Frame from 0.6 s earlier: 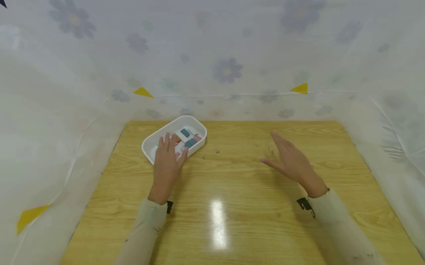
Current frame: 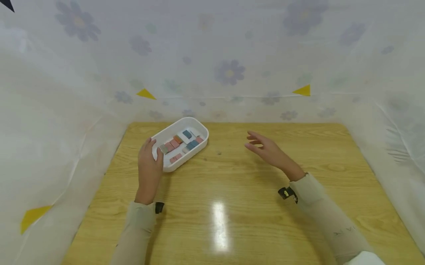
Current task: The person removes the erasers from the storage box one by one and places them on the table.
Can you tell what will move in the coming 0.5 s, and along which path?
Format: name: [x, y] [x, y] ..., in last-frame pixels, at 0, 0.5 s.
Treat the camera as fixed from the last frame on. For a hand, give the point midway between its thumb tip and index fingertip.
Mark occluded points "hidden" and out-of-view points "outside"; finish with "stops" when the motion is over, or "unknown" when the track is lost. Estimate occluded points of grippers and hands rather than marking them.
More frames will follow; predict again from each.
left hand: [159, 144] [141, 148]
right hand: [249, 138] [234, 137]

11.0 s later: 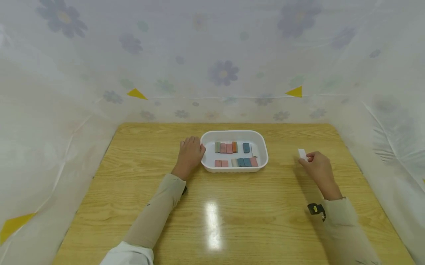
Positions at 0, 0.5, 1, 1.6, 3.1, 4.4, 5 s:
long white eraser: [303, 155] [306, 161] [304, 163] [304, 162] [305, 166] stops
right hand: [305, 158] [309, 165] [307, 168] [307, 162] [244, 152] [237, 148] [242, 143]

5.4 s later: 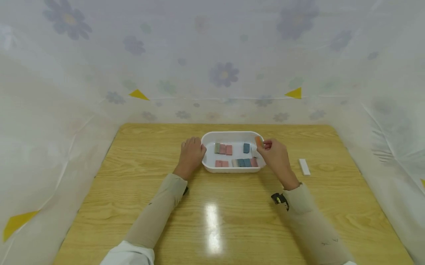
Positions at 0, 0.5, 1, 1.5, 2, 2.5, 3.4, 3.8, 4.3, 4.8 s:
orange eraser: [259, 142] [287, 150] [297, 160] [297, 164] stops
right hand: [262, 145] [292, 154] [301, 163] [302, 166] [301, 169] [300, 170] [258, 151] [244, 152] [235, 152] [232, 154]

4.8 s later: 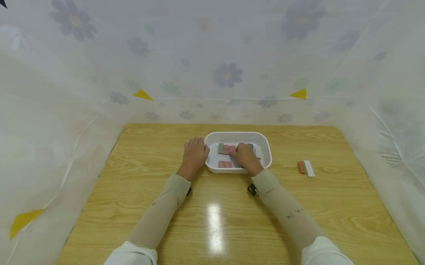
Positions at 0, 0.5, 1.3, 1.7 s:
pink eraser: [232, 149] [232, 149] [233, 144] [249, 144]
right hand: [235, 155] [236, 153] [235, 147] [251, 147]

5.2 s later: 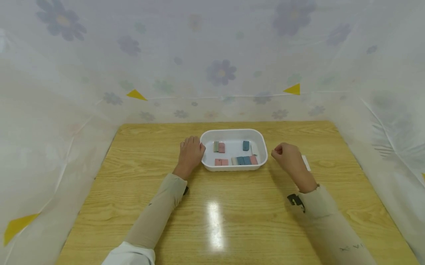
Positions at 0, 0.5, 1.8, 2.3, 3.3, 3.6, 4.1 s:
pink eraser: [222, 148] [222, 148] [221, 146] [221, 146] [227, 136] [234, 135] [251, 138]
right hand: [276, 152] [252, 152] [224, 149] [224, 149] [230, 139] [237, 139] [255, 141]

